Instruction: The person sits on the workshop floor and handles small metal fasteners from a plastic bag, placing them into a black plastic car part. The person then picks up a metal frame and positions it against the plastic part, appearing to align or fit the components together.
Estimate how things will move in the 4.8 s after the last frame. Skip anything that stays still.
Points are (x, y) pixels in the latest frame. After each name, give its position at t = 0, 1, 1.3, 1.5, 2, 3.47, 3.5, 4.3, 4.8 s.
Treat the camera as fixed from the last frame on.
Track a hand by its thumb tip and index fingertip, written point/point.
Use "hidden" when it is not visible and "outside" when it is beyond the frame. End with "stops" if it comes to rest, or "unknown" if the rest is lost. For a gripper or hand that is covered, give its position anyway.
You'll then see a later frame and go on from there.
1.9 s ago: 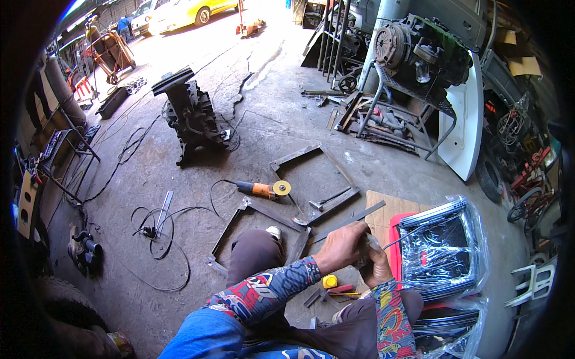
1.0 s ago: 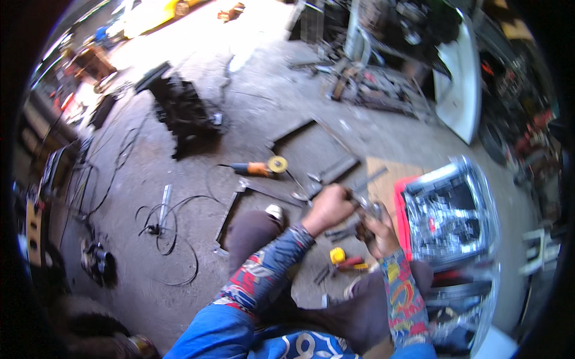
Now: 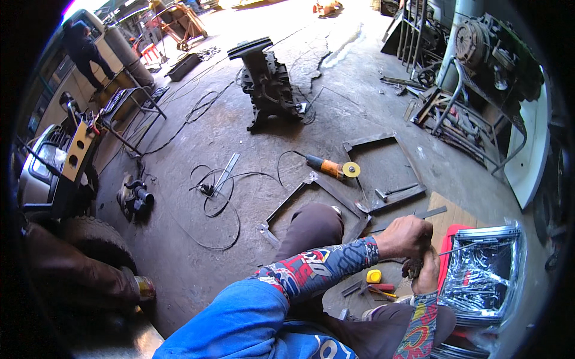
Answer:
clear plastic bag of bolts and washers: (415, 262) (420, 248) (422, 249) (422, 245) (425, 257) (414, 252) (414, 252) (412, 247) (416, 245)
left hand: (422, 247)/(423, 238) (418, 246)/(413, 238) (416, 243)/(405, 235) (418, 236)/(409, 230) (423, 244)/(425, 221) (409, 253)/(411, 245) (409, 252)/(410, 244) (410, 246)/(411, 238) (416, 239)/(415, 234)
right hand: (428, 246)/(415, 247) (417, 252)/(419, 241) (417, 248)/(422, 241) (418, 246)/(424, 237) (431, 254)/(434, 248) (424, 251)/(413, 240) (423, 253)/(413, 240) (421, 243)/(415, 240) (428, 242)/(423, 237)

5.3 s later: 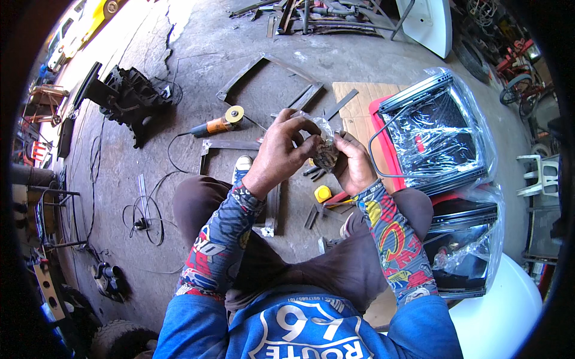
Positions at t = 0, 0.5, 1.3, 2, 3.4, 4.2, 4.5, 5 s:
clear plastic bag of bolts and washers: (323, 147) (328, 144) (326, 144) (323, 147) (329, 153) (335, 153) (339, 153) (339, 152)
left hand: (316, 139)/(312, 132) (312, 129)/(312, 118) (294, 118)/(302, 118) (310, 138)/(311, 131) (316, 147)/(317, 135) (322, 137)/(307, 139) (322, 141)/(313, 137) (305, 122)/(305, 126)
right hand: (337, 135)/(330, 134) (344, 133)/(328, 130) (344, 137)/(329, 131) (336, 150)/(324, 135) (328, 143)/(320, 132) (329, 141)/(327, 134) (333, 144)/(329, 134) (339, 141)/(336, 134)

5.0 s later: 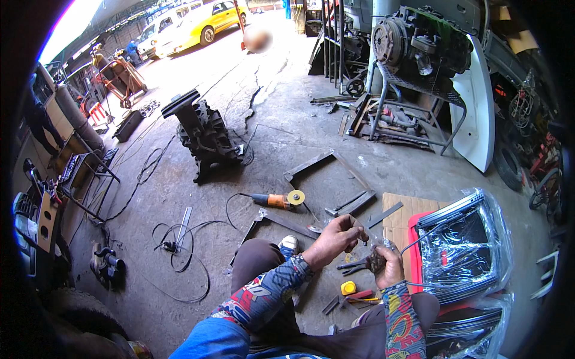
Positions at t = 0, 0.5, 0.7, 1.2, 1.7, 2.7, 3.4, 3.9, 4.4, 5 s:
clear plastic bag of bolts and washers: (378, 255) (375, 265) (368, 268) (365, 270) (364, 270) (368, 268) (371, 267) (375, 265) (374, 265) (370, 264)
left hand: (363, 227)/(361, 230) (366, 235)/(366, 236) (365, 235)/(365, 233) (363, 245)/(365, 223) (364, 252)/(366, 235) (365, 244)/(362, 244) (368, 249)/(367, 243) (358, 234)/(357, 239) (366, 240)/(365, 242) (368, 248)/(366, 238)
right hand: (381, 247)/(380, 241) (386, 238)/(378, 256) (368, 249)/(362, 248) (365, 254)/(362, 251) (356, 258)/(353, 252) (368, 251)/(364, 246) (377, 243)/(369, 246) (381, 242)/(375, 246) (381, 241)/(372, 247) (377, 243)/(367, 248)

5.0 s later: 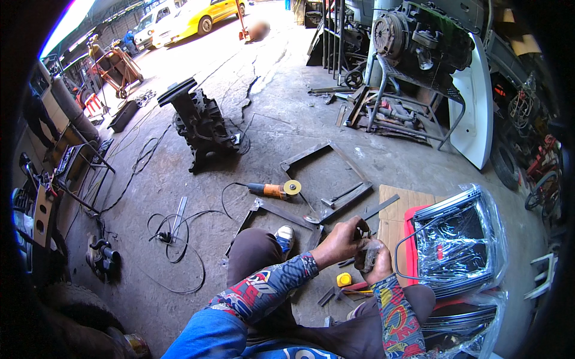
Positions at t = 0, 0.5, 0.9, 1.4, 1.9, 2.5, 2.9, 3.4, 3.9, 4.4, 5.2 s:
clear plastic bag of bolts and washers: (367, 256) (370, 251) (368, 241) (368, 239) (369, 238) (363, 242) (367, 241) (373, 239) (374, 242) (366, 242) (364, 243)
left hand: (366, 240)/(364, 229) (360, 218)/(358, 230) (358, 223)/(361, 226) (359, 228)/(363, 229) (353, 219)/(359, 219) (360, 227)/(354, 230) (360, 217)/(352, 222) (357, 218)/(351, 224) (360, 219)/(355, 222) (353, 218)/(348, 221) (355, 218)/(351, 223)
right hand: (374, 235)/(364, 240) (380, 233)/(368, 239) (390, 234)/(369, 227) (378, 244)/(370, 227) (380, 244)/(370, 228) (372, 247)/(365, 232) (378, 237)/(368, 231) (388, 236)/(378, 230) (381, 246)/(375, 231) (375, 244)/(372, 232) (368, 237)/(364, 232)

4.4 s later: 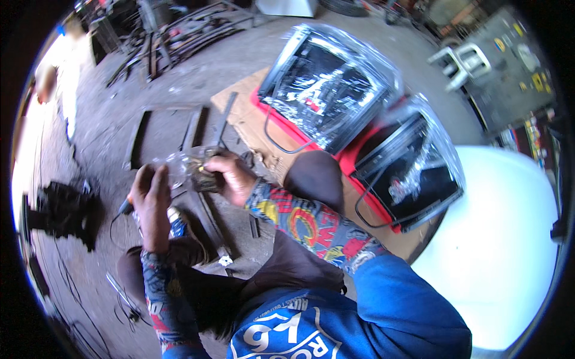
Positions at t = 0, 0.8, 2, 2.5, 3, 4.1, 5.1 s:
clear plastic bag of bolts and washers: (198, 171) (201, 172) (206, 170) (204, 168) (211, 174) (211, 176) (213, 178)
left hand: (162, 166)/(162, 172) (163, 164)/(164, 172) (185, 171)/(183, 179) (167, 174)/(169, 166) (194, 174)/(195, 167) (195, 168)/(192, 166) (187, 173)/(193, 173)
right hand: (208, 164)/(198, 156) (202, 162)/(194, 161) (215, 162)/(207, 158) (214, 159)/(208, 153) (216, 157)/(207, 158) (218, 154)/(203, 161) (220, 168)/(211, 164)

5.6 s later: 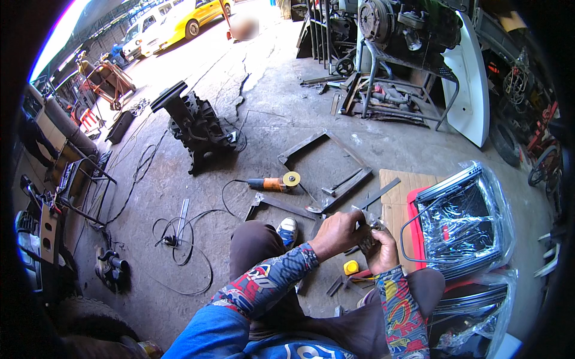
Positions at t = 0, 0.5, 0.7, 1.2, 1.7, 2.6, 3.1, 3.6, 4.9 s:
left hand: (365, 229)/(360, 225) (362, 232)/(361, 225) (362, 234)/(363, 226) (364, 237)/(365, 227) (362, 224)/(368, 222) (357, 221)/(357, 218) (362, 224)/(360, 220) (358, 216)/(352, 218) (361, 216)/(352, 222)

